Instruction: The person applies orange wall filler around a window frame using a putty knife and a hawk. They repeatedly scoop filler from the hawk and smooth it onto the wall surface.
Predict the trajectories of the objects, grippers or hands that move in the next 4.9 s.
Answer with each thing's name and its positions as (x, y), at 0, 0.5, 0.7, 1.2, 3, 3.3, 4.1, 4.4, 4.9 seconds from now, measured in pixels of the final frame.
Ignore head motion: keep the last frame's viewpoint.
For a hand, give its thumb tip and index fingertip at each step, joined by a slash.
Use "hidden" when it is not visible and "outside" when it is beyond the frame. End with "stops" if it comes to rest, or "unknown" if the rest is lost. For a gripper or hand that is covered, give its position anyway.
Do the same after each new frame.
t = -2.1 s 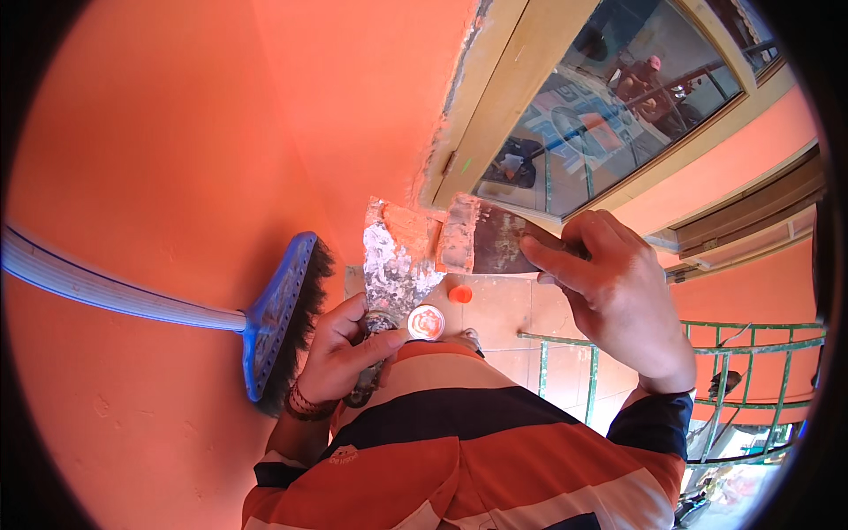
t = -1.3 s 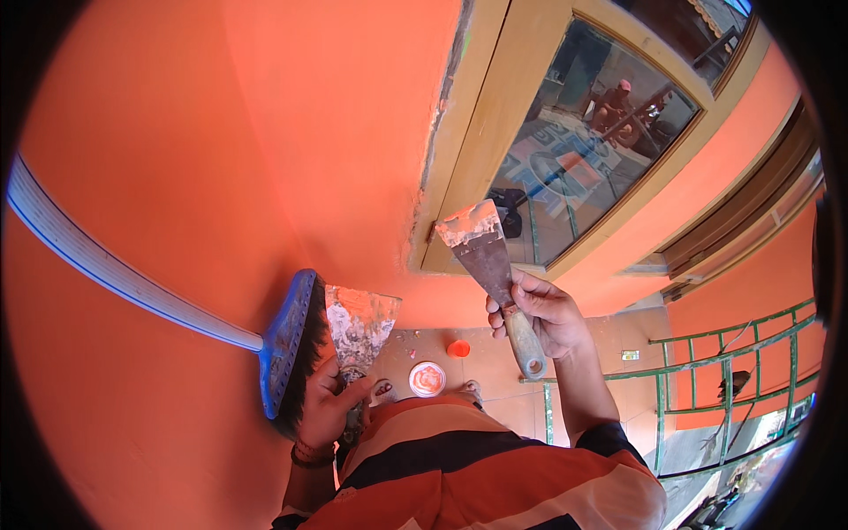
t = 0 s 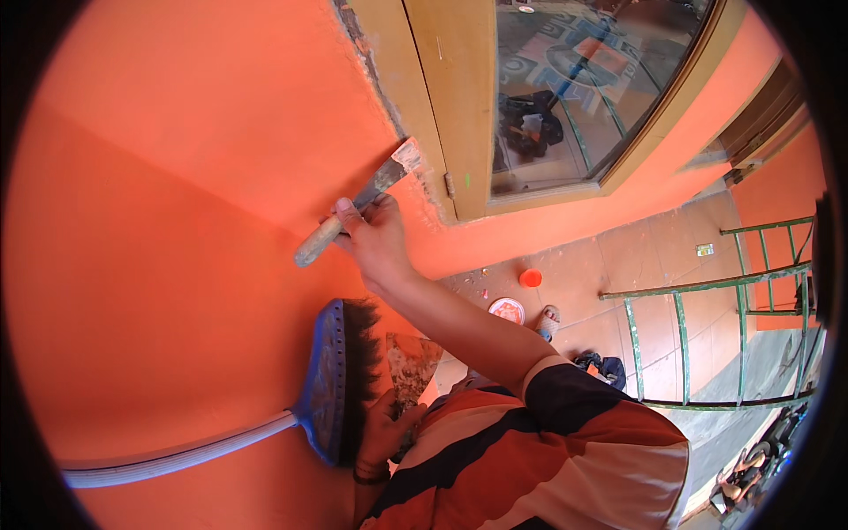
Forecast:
narrow putty knife with wooden handle: (360, 201) (344, 189) (341, 196) (357, 209) (351, 193) (329, 190) (371, 234) (371, 215) (360, 219)
right hand: (341, 197)/(352, 198) (323, 186)/(338, 191) (316, 195)/(329, 200) (341, 203)/(346, 213) (333, 192)/(346, 195) (311, 187)/(323, 193) (355, 232)/(362, 231) (355, 215)/(359, 218) (343, 222)/(351, 222)

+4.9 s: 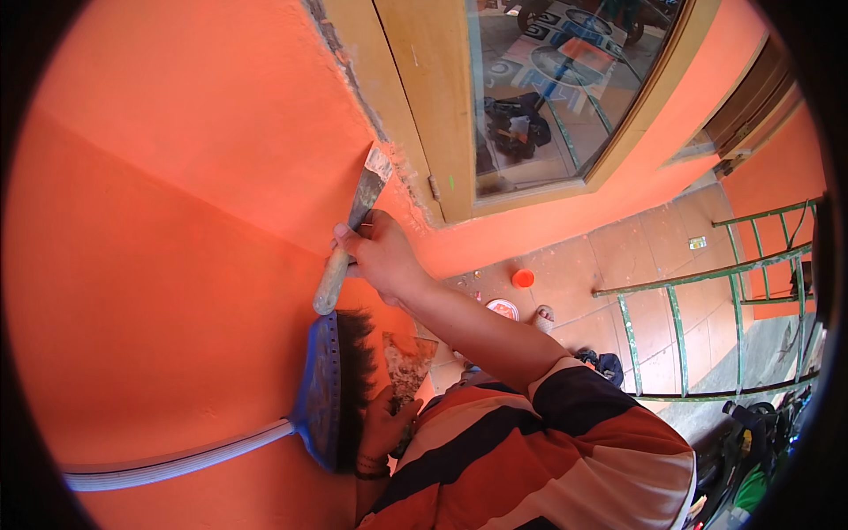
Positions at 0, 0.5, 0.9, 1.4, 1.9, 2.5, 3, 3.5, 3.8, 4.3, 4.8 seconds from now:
narrow putty knife with wooden handle: (354, 223) (449, 245) (465, 204) (435, 168) (448, 173) (453, 162) (442, 153) (450, 145) (446, 163) (445, 159) (434, 162)
wide filler-stained scraper: (405, 376) (403, 376) (414, 372) (415, 374) (415, 371) (425, 368) (427, 367) (427, 366) (429, 365) stops
left hand: (420, 404)/(414, 396) (419, 402)/(414, 388) (427, 401)/(423, 388) (427, 404)/(424, 391) (426, 402)/(424, 391) (434, 400)/(431, 389) (434, 400)/(431, 389) (433, 399)/(430, 385) stops
right hand: (338, 225)/(345, 226) (443, 267)/(441, 234) (476, 211)/(471, 198) (446, 172)/(447, 160) (456, 182)/(464, 169) (465, 171)/(473, 155) (449, 163)/(468, 146) (456, 154)/(489, 145) (454, 173)/(487, 162) (455, 169)/(490, 163) (444, 173)/(479, 166)

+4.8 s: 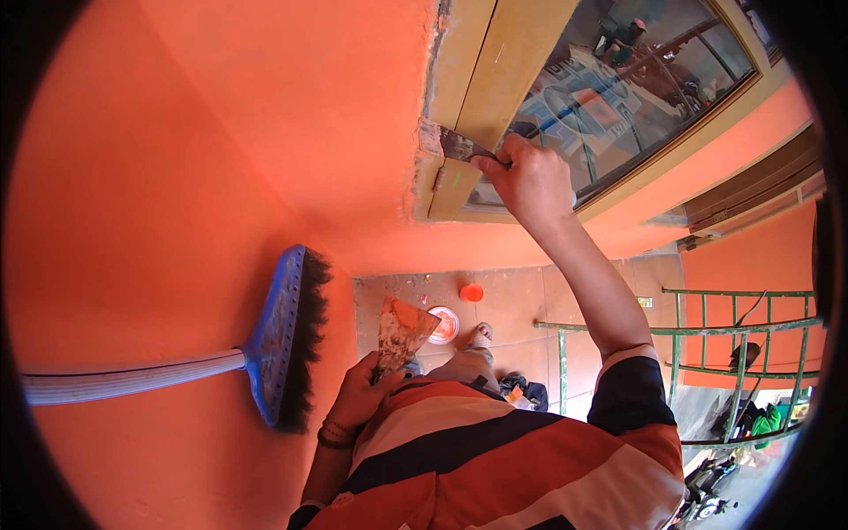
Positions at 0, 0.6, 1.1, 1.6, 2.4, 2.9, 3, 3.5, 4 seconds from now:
narrow putty knife with wooden handle: (474, 151) (474, 167) (489, 164) (503, 275) (527, 273) (533, 273) (529, 272) (539, 273) (582, 299)
wide filler-stained scraper: (399, 342) (396, 340) (397, 338) (390, 337) (421, 327) (441, 323) (441, 321) (434, 349) (422, 333)
left hand: (399, 378)/(395, 364) (398, 375)/(394, 365) (397, 374)/(394, 359) (394, 372)/(393, 360) (413, 365)/(414, 352) (425, 361)/(427, 341) (425, 362)/(427, 340) (418, 389)/(421, 368) (413, 379)/(415, 357)
right hand: (480, 164)/(514, 169) (476, 179)/(506, 185) (493, 174)/(523, 181) (504, 285)/(523, 287) (531, 278)/(535, 263) (541, 273)/(539, 259) (538, 271)/(536, 258) (538, 281)/(544, 274) (598, 326)/(603, 308)

